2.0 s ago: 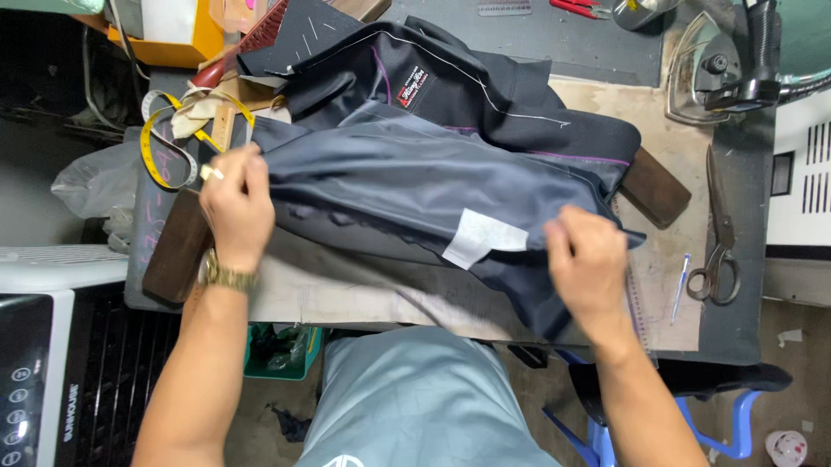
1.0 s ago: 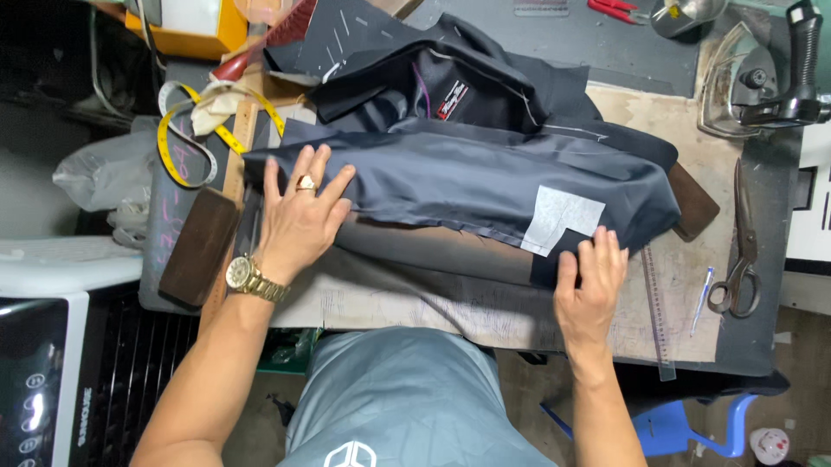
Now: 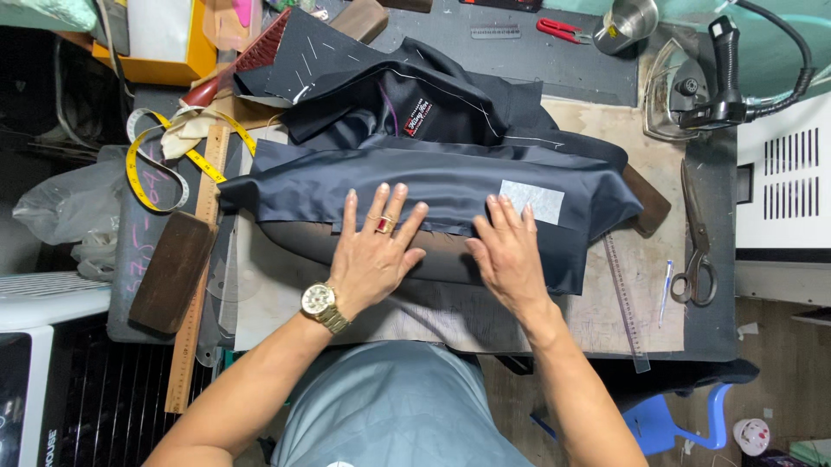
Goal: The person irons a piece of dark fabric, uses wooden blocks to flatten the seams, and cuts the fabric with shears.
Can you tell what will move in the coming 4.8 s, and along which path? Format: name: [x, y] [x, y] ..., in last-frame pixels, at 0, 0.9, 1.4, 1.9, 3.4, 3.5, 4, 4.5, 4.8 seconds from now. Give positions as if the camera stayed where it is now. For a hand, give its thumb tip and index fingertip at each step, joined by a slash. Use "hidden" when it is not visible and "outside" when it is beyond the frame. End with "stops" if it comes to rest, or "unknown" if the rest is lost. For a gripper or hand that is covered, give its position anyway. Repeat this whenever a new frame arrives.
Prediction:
large tailor's shears: [697, 241] [700, 257] [653, 287] [380, 335] [383, 332] [388, 338] [402, 330] [419, 332] [418, 327]
left hand: [424, 247]/[420, 204] [362, 246]/[347, 216] [342, 242]/[333, 209] [335, 241]/[342, 217] stops
right hand: [467, 238]/[478, 215] [688, 291]/[689, 287] [616, 332]/[613, 323] [385, 391]/[374, 394] [378, 392]/[370, 393] [396, 395]/[373, 391] [395, 382]/[387, 386] [429, 386]/[397, 381] [419, 381]/[397, 377]

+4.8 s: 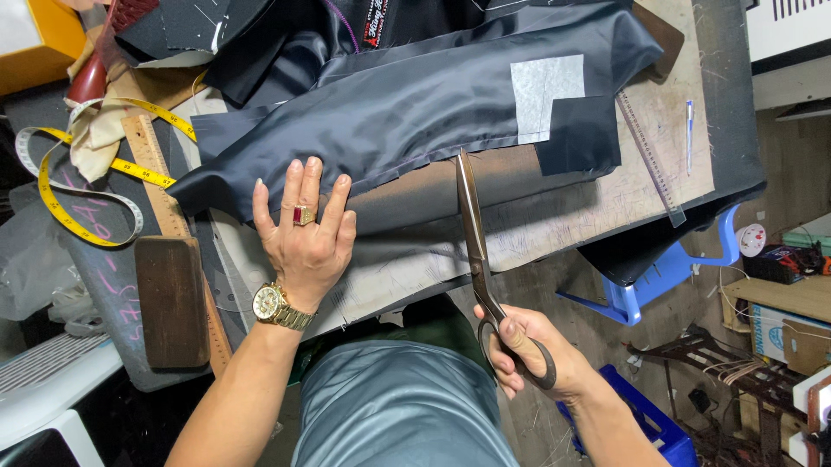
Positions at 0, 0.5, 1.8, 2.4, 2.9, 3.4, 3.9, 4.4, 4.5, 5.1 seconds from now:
large tailor's shears: [479, 267] [509, 281] [522, 264] [522, 269] [733, 171] [729, 82] [723, 78] stops
brown wooden block: [662, 45] [662, 45] [662, 45] [662, 45] [662, 45] [662, 45] [639, 8] outside [644, 1] [548, 101]
brown wooden block: [171, 302] [171, 302] [171, 302] [171, 302] [171, 302] [171, 302] [171, 302] [171, 302] [171, 302] [170, 280]
left hand: [350, 211]/[347, 177] [350, 211]/[348, 177] [353, 210]/[349, 178] [355, 211]/[351, 178] [347, 207]/[334, 178] [355, 228]/[342, 207] [348, 242]/[336, 220] [322, 206]/[316, 181] [362, 186]/[356, 158] [191, 285]/[139, 274]
right hand: [501, 322]/[468, 323] [541, 332]/[494, 334] [543, 312]/[503, 313] [532, 318]/[508, 318] [690, 199]/[711, 213] [715, 130]/[718, 114] [647, 61]/[648, 34] [728, 78]/[778, 42] [616, 85]/[662, 45] [517, 146]/[553, 109]

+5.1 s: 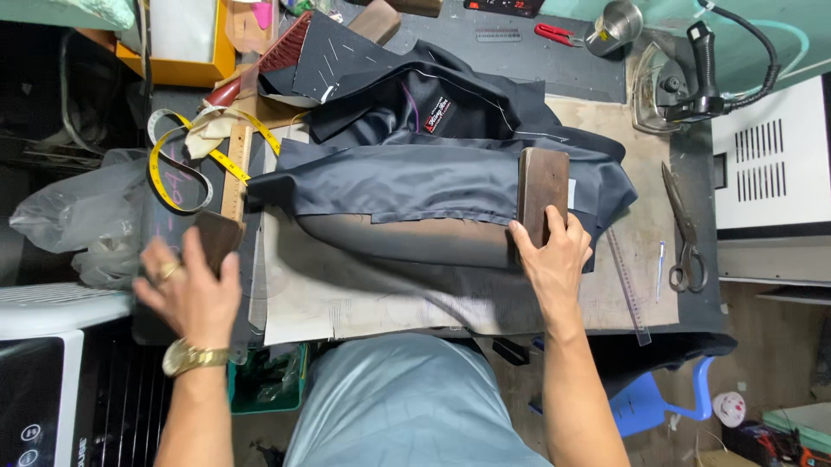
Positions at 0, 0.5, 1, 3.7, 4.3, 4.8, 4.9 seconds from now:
brown wooden block: [543, 201] [528, 190] stops
brown wooden block: [208, 253] [278, 251] [555, 176] stops
steam iron with black handle: [678, 88] [678, 88] [678, 88] [659, 322] [443, 219] [462, 213] [470, 218]
left hand: [231, 255]/[200, 234] [291, 285]/[270, 249] [379, 225]/[380, 197] [366, 234]/[385, 207] stops
right hand: [513, 227]/[546, 209] [477, 272]/[506, 217] [525, 205]/[576, 174] [725, 310]/[709, 334] [440, 209]/[469, 220] [464, 185]/[492, 211] [473, 191]/[501, 218]

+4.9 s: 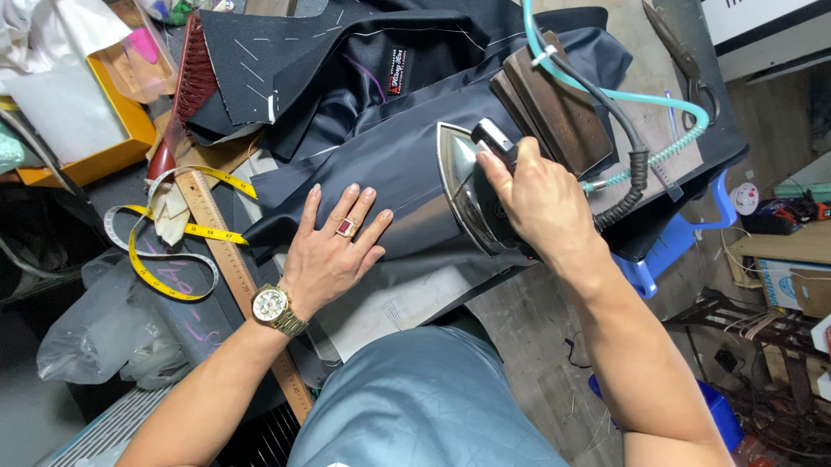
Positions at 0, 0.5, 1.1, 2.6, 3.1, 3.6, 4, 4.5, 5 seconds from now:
brown wooden block: [558, 104] [558, 104] [558, 104] [600, 46] [421, 52] [469, 162] [421, 188] [387, 199] [405, 172]
steam iron with black handle: [491, 188] [493, 197] [451, 165] [452, 174] [441, 181] [448, 218] [536, 286] [661, 260] [737, 110]
left hand: [386, 246]/[392, 212] [386, 246]/[394, 211] [385, 248]/[391, 214] [636, 106]/[629, 75] [394, 124]/outside [442, 200]/[448, 130] [417, 227]/[399, 163] [398, 234]/[354, 185] [438, 194]/[385, 187]
right hand: [483, 159]/[519, 170] [491, 170]/[516, 185] [453, 169]/[488, 154] [394, 227]/[438, 218] [397, 247]/[442, 223] [404, 278]/[443, 264] [515, 287]/[545, 286] [682, 236]/[696, 263] [758, 90]/[772, 110]

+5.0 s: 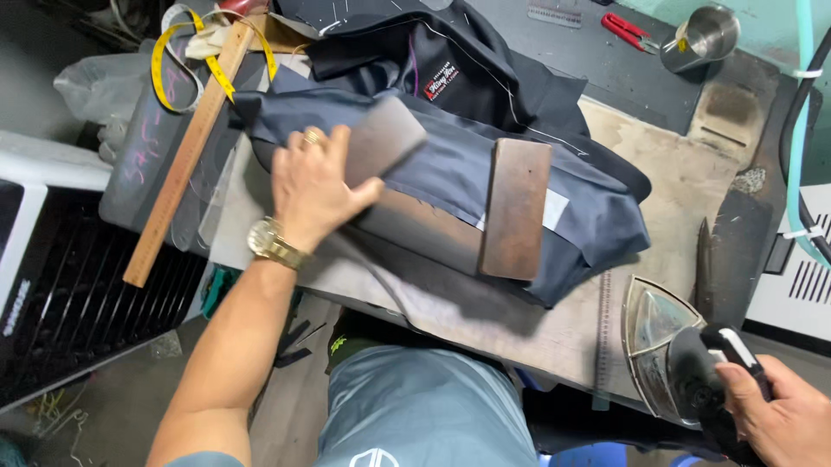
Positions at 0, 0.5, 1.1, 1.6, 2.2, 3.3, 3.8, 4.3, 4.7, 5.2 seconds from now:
brown wooden block: [515, 210] [520, 195] [338, 129] [317, 137] [317, 137] [327, 125] [342, 127] [486, 213] [503, 234] [505, 237]
brown wooden block: [370, 147] [339, 104] stops
steam iron with black handle: [695, 363] [700, 328] [753, 287] [694, 210] [446, 179] [475, 212] [495, 222] [597, 252] [678, 261] [664, 286]
left hand: [377, 183]/[338, 136] [547, 252]/[505, 197] [362, 170]/[333, 128] [524, 283]/[511, 242] [537, 291]/[519, 245] [341, 184]/[321, 158] [354, 180]/[323, 140] [476, 257]/[470, 214] [494, 273]/[484, 238] [454, 140]/[458, 135]
right hand: [723, 358]/[725, 392] [735, 318]/[757, 357] [794, 258]/[809, 312] [718, 188]/[741, 193] [418, 167]/[460, 151] [459, 224]/[501, 197] [493, 246]/[534, 216] [593, 272]/[649, 254] [703, 260]/[736, 246] [702, 287]/[720, 268]

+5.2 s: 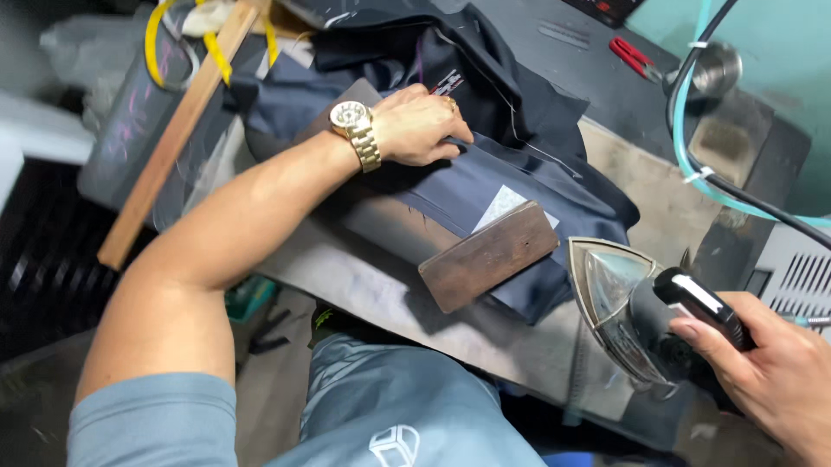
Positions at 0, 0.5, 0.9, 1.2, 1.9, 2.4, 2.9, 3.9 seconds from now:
dark navy jacket with satin lining: [448, 169] [426, 150] [426, 147] [426, 147] [439, 146] [441, 147] [438, 148] [434, 149]
brown wooden block: [490, 256] [490, 256] [510, 257] [530, 235] [522, 223] stops
steam iron with black handle: [647, 318] [460, 341] [407, 381] [404, 385] [431, 238] [384, 253] [417, 207] [428, 214]
left hand: [455, 152]/[459, 148] [468, 172]/[497, 190] [493, 226]/[519, 250] [497, 202]/[521, 206] [456, 164]/[474, 161] [458, 159]/[472, 160] stops
right hand: [683, 323]/[702, 306] [478, 353]/[502, 335] [391, 402]/[438, 385] [404, 394]/[425, 397] [438, 228]/[446, 265] [377, 256]/[399, 274] [394, 206]/[428, 241] [439, 207]/[439, 247]

